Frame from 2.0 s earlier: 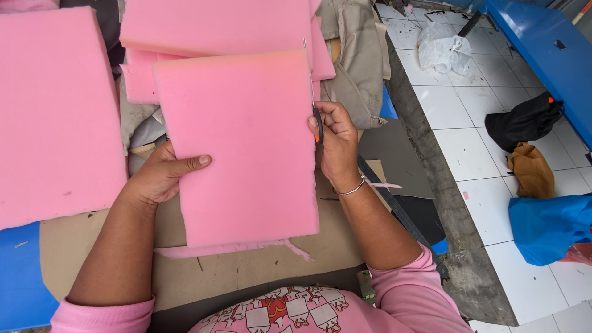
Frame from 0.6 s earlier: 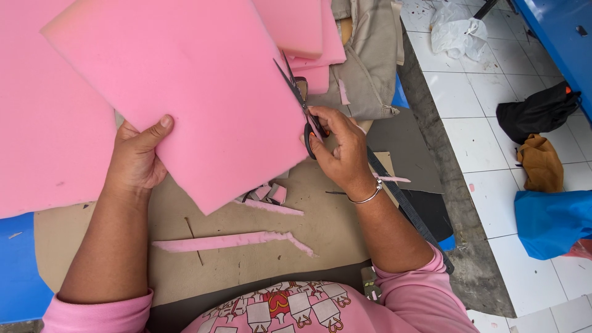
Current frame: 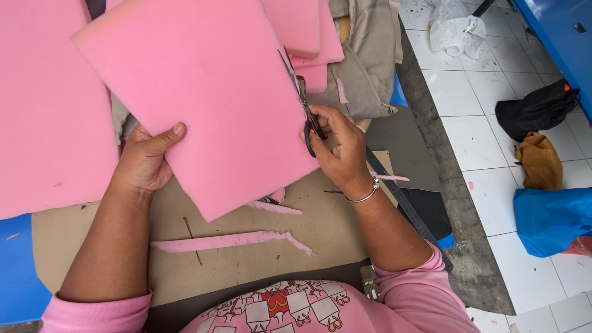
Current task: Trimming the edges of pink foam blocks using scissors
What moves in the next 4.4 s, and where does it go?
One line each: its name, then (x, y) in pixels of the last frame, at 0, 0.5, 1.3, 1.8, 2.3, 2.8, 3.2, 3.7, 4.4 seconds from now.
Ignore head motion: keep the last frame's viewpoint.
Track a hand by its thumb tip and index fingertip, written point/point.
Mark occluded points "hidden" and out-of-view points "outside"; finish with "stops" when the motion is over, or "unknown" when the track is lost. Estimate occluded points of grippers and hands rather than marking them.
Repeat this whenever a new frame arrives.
pink foam block: (204, 94) (224, 109) (232, 113) (242, 124) (241, 128) (178, 78) (176, 76) (190, 69) (189, 68)
black and orange scissors: (304, 104) (308, 101) (315, 101) (319, 99) (335, 95) (300, 112) (327, 101) (354, 89) (376, 81)
left hand: (188, 125)/(182, 106) (198, 134)/(193, 115) (208, 141)/(206, 123) (214, 150)/(215, 130) (205, 146)/(204, 125) (165, 115)/(156, 93) (162, 116)/(156, 91) (186, 127)/(185, 101) (151, 154)/(159, 160)
right hand: (305, 130)/(312, 111) (306, 129)/(315, 110) (314, 124)/(319, 108) (316, 124)/(322, 108) (326, 117)/(331, 99) (304, 139)/(308, 113) (321, 122)/(327, 100) (346, 115)/(342, 90) (361, 111)/(359, 83)

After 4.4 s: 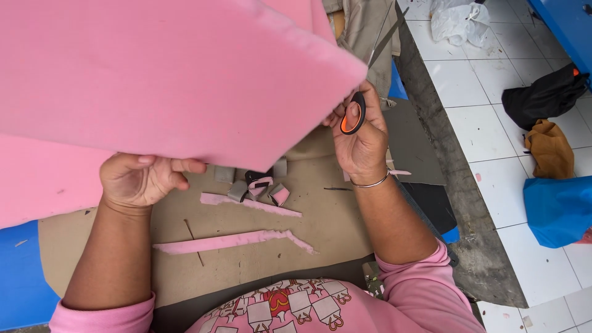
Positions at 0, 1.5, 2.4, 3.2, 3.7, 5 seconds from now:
pink foam block: (176, 69) (198, 99) (168, 92) (167, 90) (174, 91) (189, 95)
black and orange scissors: (365, 74) (295, 112) (288, 116) (291, 117) (291, 116) (292, 109)
left hand: (145, 158)/(153, 163) (155, 121)/(126, 89) (133, 115)/(102, 89) (140, 116)/(96, 90) (144, 118)/(103, 88) (160, 123)/(126, 92)
right hand: (351, 106)/(349, 77) (294, 132)/(293, 114) (292, 137)/(288, 117) (291, 140)/(289, 121) (291, 138)/(289, 118) (292, 133)/(294, 112)

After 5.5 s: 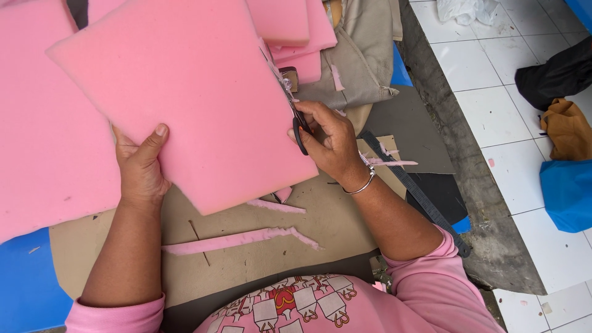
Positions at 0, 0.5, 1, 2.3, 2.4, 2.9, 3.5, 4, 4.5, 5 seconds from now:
pink foam block: (194, 95) (199, 95) (206, 98) (251, 121) (251, 117) (365, 232) (246, 83) (202, 96) (165, 85) (171, 85)
black and orange scissors: (292, 104) (295, 105) (296, 104) (340, 80) (343, 78) (316, 94) (341, 74) (311, 85) (287, 116) (284, 117)
left hand: (163, 125)/(128, 95) (168, 120)/(136, 101) (174, 122)/(144, 102) (190, 157)/(205, 154) (194, 158)/(214, 156) (282, 223)/(301, 173) (197, 131)/(175, 121) (171, 128)/(152, 102) (149, 117)/(133, 100) (172, 128)/(158, 107)
right hand: (291, 129)/(294, 109) (292, 127)/(293, 107) (295, 125)/(297, 107) (331, 90)/(331, 92) (336, 88)/(336, 90) (298, 121)/(309, 96) (333, 87)/(333, 71) (307, 103)/(303, 85) (292, 140)/(286, 113) (286, 145)/(285, 119)

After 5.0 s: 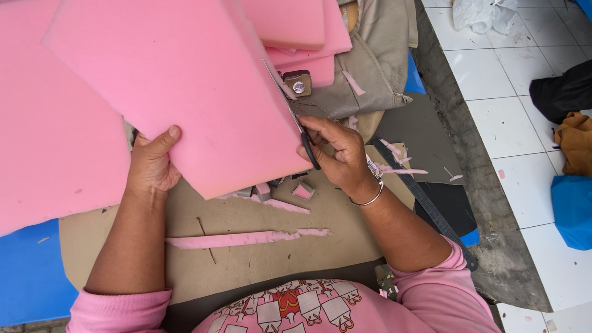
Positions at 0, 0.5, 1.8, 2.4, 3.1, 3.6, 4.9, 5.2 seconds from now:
pink foam block: (185, 83) (203, 85) (234, 107) (243, 115) (256, 131) (216, 93) (182, 85) (184, 85)
black and orange scissors: (296, 120) (302, 119) (310, 109) (317, 108) (333, 102) (322, 105) (297, 121) (299, 123)
left hand: (183, 126)/(171, 104) (199, 134)/(187, 112) (219, 147)/(211, 122) (225, 153)/(219, 129) (231, 159)/(229, 137) (197, 133)/(191, 112) (189, 137)/(177, 109) (191, 138)/(182, 111)
right hand: (296, 148)/(297, 122) (300, 145)/(300, 120) (309, 135)/(310, 111) (311, 131)/(314, 106) (326, 122)/(330, 96) (317, 126)/(314, 96) (299, 153)/(300, 118) (300, 150)/(300, 121)

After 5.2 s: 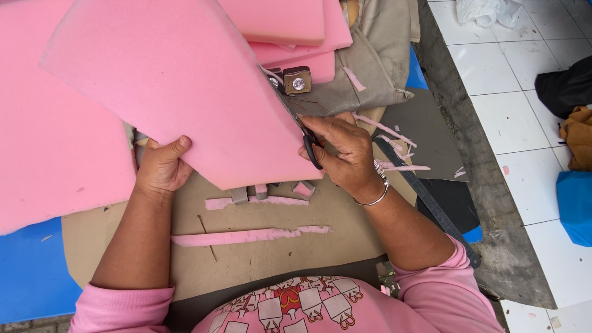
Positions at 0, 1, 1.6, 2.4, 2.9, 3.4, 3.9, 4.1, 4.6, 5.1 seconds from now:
pink foam block: (183, 83) (199, 87) (207, 89) (215, 93) (220, 94) (219, 92) (230, 91) (232, 94) stops
black and orange scissors: (298, 120) (303, 116) (312, 111) (315, 109) (318, 100) (317, 91) (315, 80) (314, 85) (313, 71) (312, 69)
left hand: (191, 137)/(181, 110) (203, 141)/(193, 112) (208, 144)/(197, 114) (213, 145)/(201, 114) stops
right hand: (299, 148)/(299, 118) (302, 149)/(306, 114) (305, 143)/(313, 107) (308, 142)/(318, 109) (309, 138)/(321, 97) (310, 122)/(320, 87) (307, 114)/(317, 82) (304, 122)/(314, 86) (304, 108)/(314, 71) (298, 106)/(310, 67)

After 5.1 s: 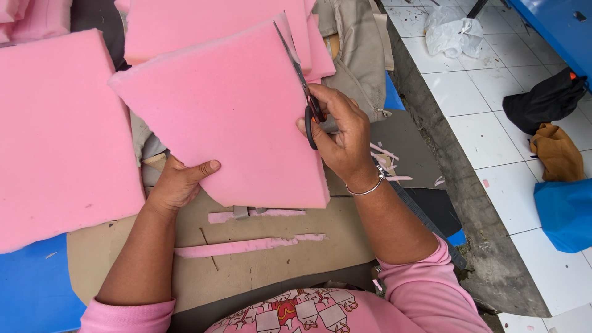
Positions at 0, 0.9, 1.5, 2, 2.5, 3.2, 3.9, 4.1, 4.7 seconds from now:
pink foam block: (239, 116) (240, 122) (238, 128) (241, 156) (232, 133) (218, 98) (157, 147) (145, 155) (152, 92)
black and orange scissors: (306, 90) (309, 82) (315, 77) (321, 80) (322, 103) (346, 82) (301, 105) (294, 109) (298, 119)
left hand: (220, 162)/(211, 136) (222, 162)/(214, 138) (215, 157)/(207, 138) (183, 156)/(196, 134) (195, 179)/(217, 153) (194, 172)/(194, 133) (226, 159)/(235, 136) (232, 160)/(243, 139) (197, 126)/(195, 113)
right hand: (296, 119)/(305, 88) (305, 106)/(308, 83) (310, 93)/(313, 77) (313, 94)/(313, 86) (313, 92)/(319, 96) (328, 90)/(342, 74) (282, 118)/(291, 109) (278, 125)/(286, 112) (298, 139)/(300, 115)

